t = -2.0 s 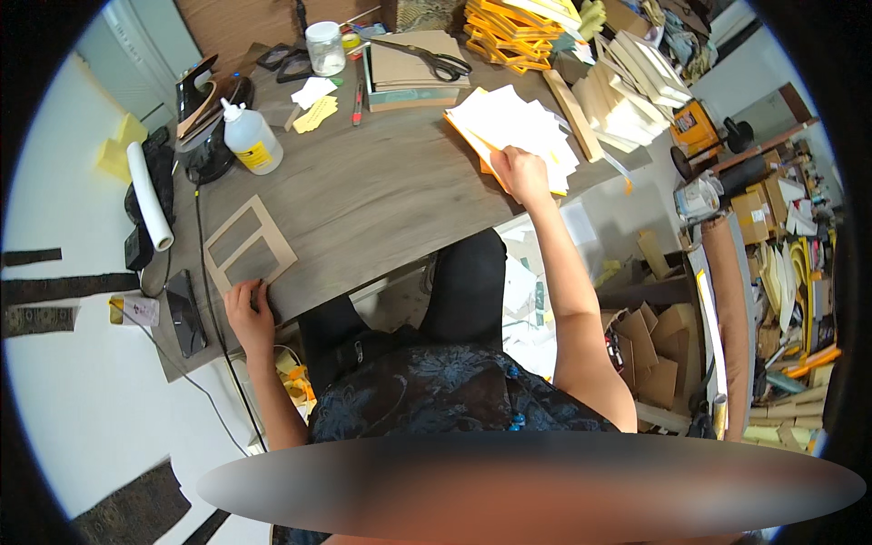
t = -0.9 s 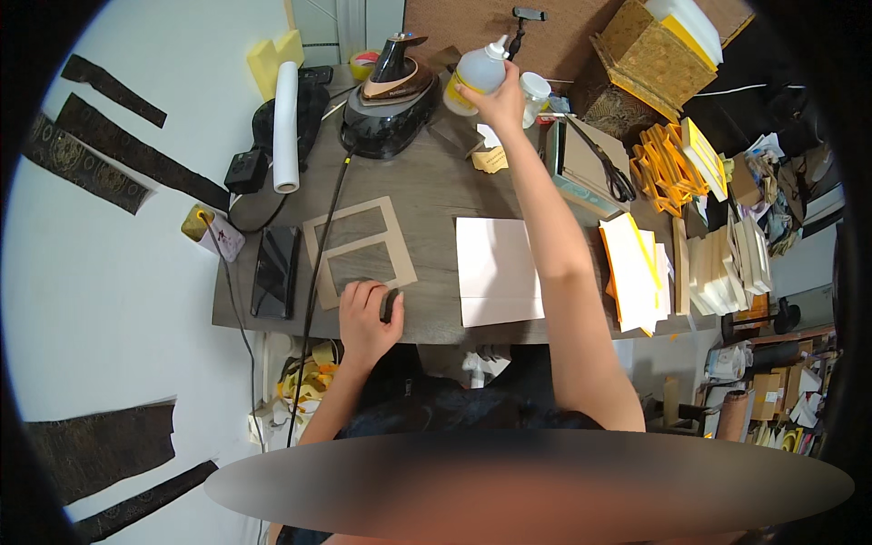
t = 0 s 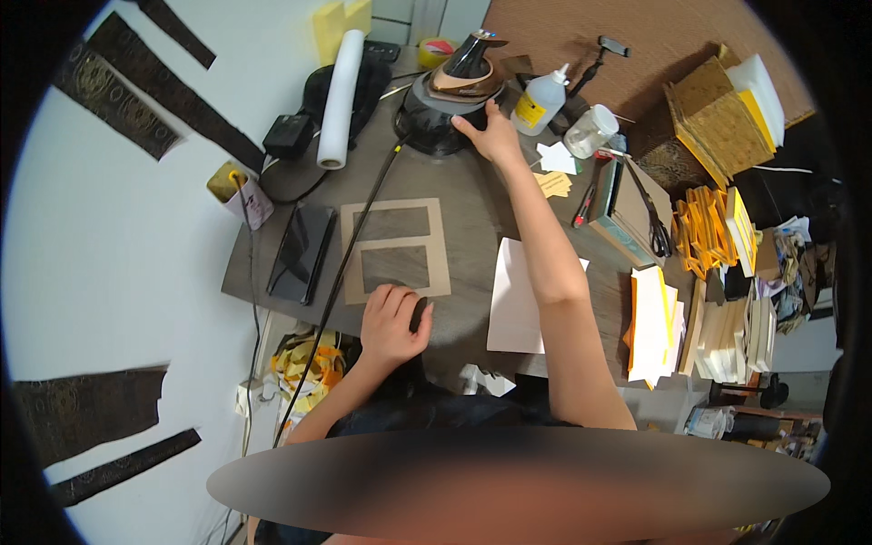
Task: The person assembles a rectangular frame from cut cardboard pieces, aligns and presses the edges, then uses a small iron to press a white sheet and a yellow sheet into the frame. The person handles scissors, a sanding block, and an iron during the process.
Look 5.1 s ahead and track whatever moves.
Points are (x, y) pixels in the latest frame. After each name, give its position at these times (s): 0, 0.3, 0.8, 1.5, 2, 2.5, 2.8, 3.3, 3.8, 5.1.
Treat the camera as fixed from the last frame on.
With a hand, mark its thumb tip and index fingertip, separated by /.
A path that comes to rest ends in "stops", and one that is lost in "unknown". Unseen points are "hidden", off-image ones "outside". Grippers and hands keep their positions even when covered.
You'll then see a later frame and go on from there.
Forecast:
black and copper cordless iron: (466, 68) (446, 75) (434, 79) (578, 213) (571, 343) (553, 334) (552, 343) (544, 347) (561, 344) (583, 318)
black and gray iron base: (443, 123) (419, 126) (426, 119) stops
left hand: (427, 308)/(418, 301) (428, 308)/(419, 301) (427, 307)/(419, 300) (435, 307)/(435, 302) (480, 346)/(484, 338) (450, 327)/(470, 310) (449, 326)/(469, 295) (446, 324)/(458, 276) (455, 325)/(469, 304) (480, 360)/(491, 330)
right hand: (448, 119)/(492, 101) (421, 129)/(473, 104) (464, 61)/(465, 38) (592, 178)/(608, 171) (571, 341)/(573, 314) (549, 326)/(552, 298) (545, 339)/(545, 311) (532, 338)/(533, 309) (551, 334)/(556, 304) (594, 280)/(603, 265)

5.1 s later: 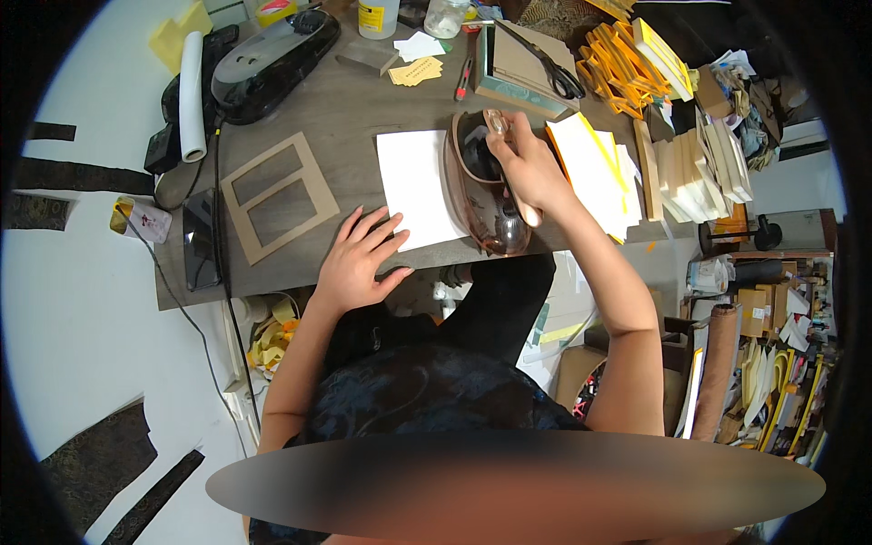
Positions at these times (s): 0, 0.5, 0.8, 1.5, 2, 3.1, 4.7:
black and copper cordless iron: (489, 183) (457, 189) (430, 186) (422, 174) (428, 213) (421, 196) (486, 184)
left hand: (407, 270)/(406, 235) (400, 267)/(405, 236) (380, 263)/(392, 236) (357, 252)/(364, 232) (349, 249)/(343, 224) (360, 240)/(360, 231) (419, 180)/(405, 151)
right hand: (492, 141)/(501, 125) (449, 146)/(462, 128) (414, 142)/(426, 123) (415, 162)/(395, 131) (438, 213)/(411, 177) (400, 158)/(410, 121) (482, 147)/(489, 119)

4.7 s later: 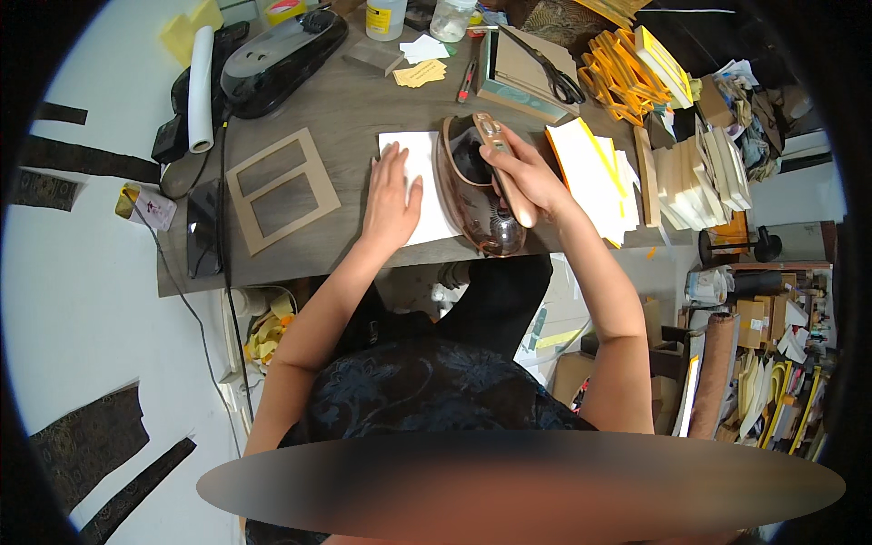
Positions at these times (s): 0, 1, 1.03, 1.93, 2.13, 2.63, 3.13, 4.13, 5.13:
black and copper cordless iron: (484, 184) (426, 218) (429, 217) (337, 16) (270, 24) (302, 25) (272, 45) stops
left hand: (418, 178)/(405, 150) (347, 157)/(352, 145) (348, 157)/(353, 145) (423, 183)/(417, 164) (426, 187)/(419, 166) (430, 190)/(423, 166) (376, 174)/(391, 157) (377, 197)/(401, 172) (382, 195)/(404, 171)
right hand: (480, 146)/(488, 120) (407, 198)/(418, 150) (413, 199)/(423, 153) outside outside outside (408, 210)/(407, 199) (400, 213)/(401, 206) (401, 216)/(402, 208)

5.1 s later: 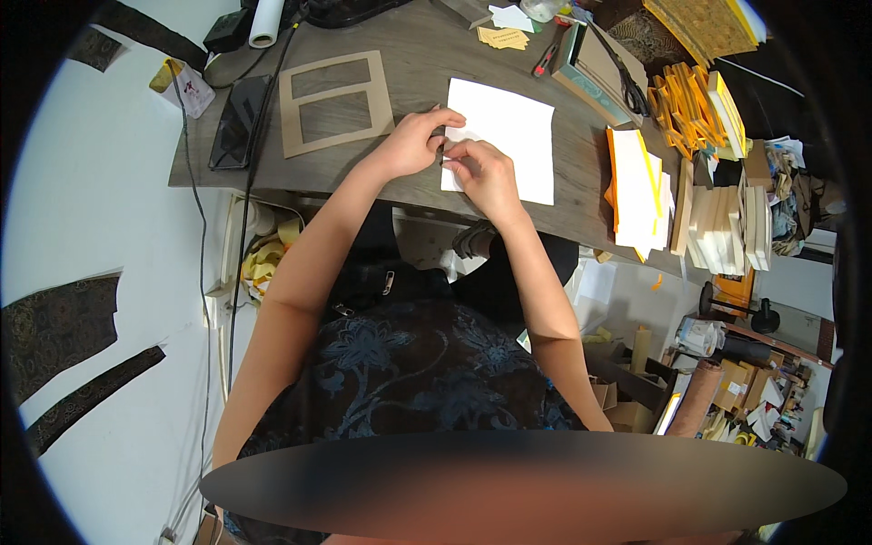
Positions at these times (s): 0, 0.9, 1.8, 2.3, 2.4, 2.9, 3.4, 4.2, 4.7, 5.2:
yellow sheet with white backing: (501, 140) (501, 140) (501, 140) (501, 140) (501, 140) (501, 140) (501, 140) (485, 173) (483, 172) (477, 175)
narrow white backing paper strip: hidden hidden (474, 181) (517, 221) (538, 238) hidden hidden hidden hidden hidden
large white backing paper: (501, 129) (501, 129) (501, 129) (501, 129) (501, 129) (501, 129) (501, 129) (483, 162) stops
left hand: (434, 138)/(463, 121) (436, 140)/(463, 122) (437, 141)/(463, 120) (447, 156)/(461, 124) (444, 155)/(457, 123) (433, 135)/(449, 122) (409, 163)/(413, 162) (437, 224)/(442, 218) (437, 220)/(441, 213) (429, 221)/(431, 219)
right hand: (451, 162)/(454, 154) (448, 158)/(453, 152) (451, 164)/(458, 156) (536, 261)/(536, 260) (556, 286)/(555, 284) (511, 354)/(510, 350) (446, 212)/(458, 172) (455, 222)/(455, 211) (454, 219)/(457, 209) (468, 185)/(475, 180)

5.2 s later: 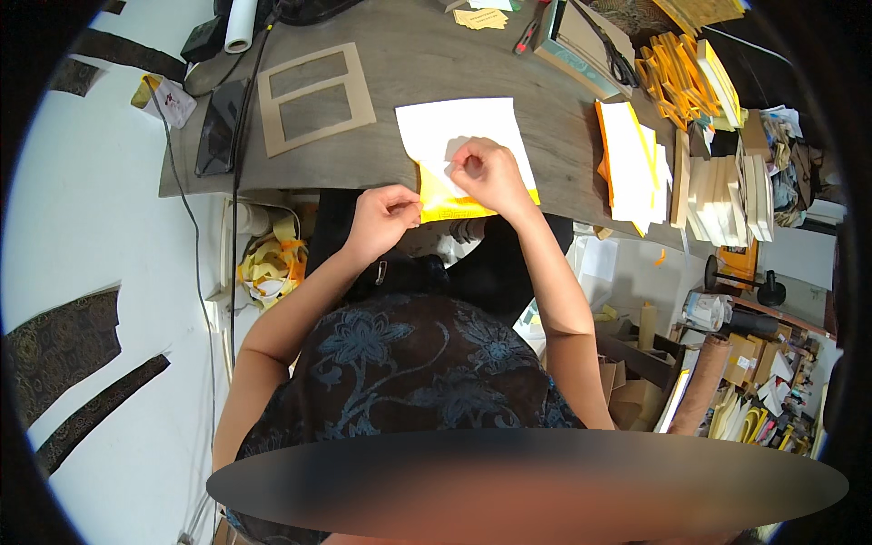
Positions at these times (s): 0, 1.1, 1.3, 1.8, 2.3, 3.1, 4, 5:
yellow sheet with white backing: (463, 158) (458, 165) (448, 163) (447, 167) (460, 151) (465, 150) (468, 148) (463, 142)
large white backing paper: (467, 142) (476, 134) (469, 135) (476, 134) (486, 136) (603, 206) hidden hidden
left hand: (418, 208)/(421, 206) (418, 178)/(418, 160) (417, 179)/(415, 162) (436, 133)/(429, 99) (435, 140)/(432, 105) (425, 136)/(423, 104) (430, 106)/(439, 81) (392, 131)/(388, 93)
right hand: (455, 168)/(462, 164) (428, 137)/(438, 133) (466, 128)/(472, 130) (454, 123)/(465, 126) (505, 124)/(509, 134) (646, 234)/(639, 238) (556, 190)/(564, 170) (514, 155)/(522, 130)

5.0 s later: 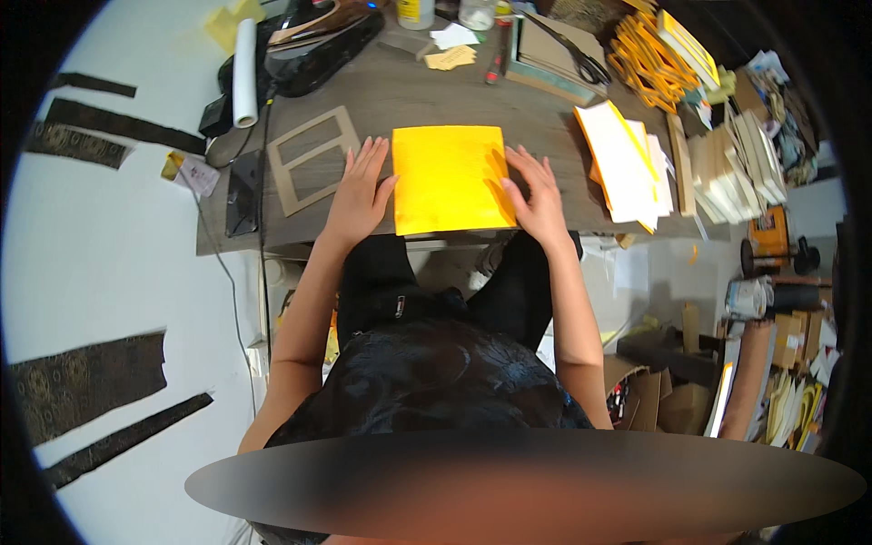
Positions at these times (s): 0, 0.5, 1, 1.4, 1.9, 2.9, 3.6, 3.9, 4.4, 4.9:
cardboard frame with two windows: (315, 154) (334, 192) (462, 136) (532, 143) (534, 145) (451, 177) stops
left hand: (390, 179)/(380, 145) (335, 245)/(328, 224) (396, 230)/(393, 228) (418, 168)/(422, 148) (431, 171)/(436, 159) (395, 180)/(395, 179) stops
right hand: (504, 180)/(507, 155) (460, 198)/(459, 183) (495, 210)/(493, 189) (549, 217)/(550, 197) (554, 218)/(561, 203) (508, 208)/(512, 197) (497, 208)/(508, 200) stops

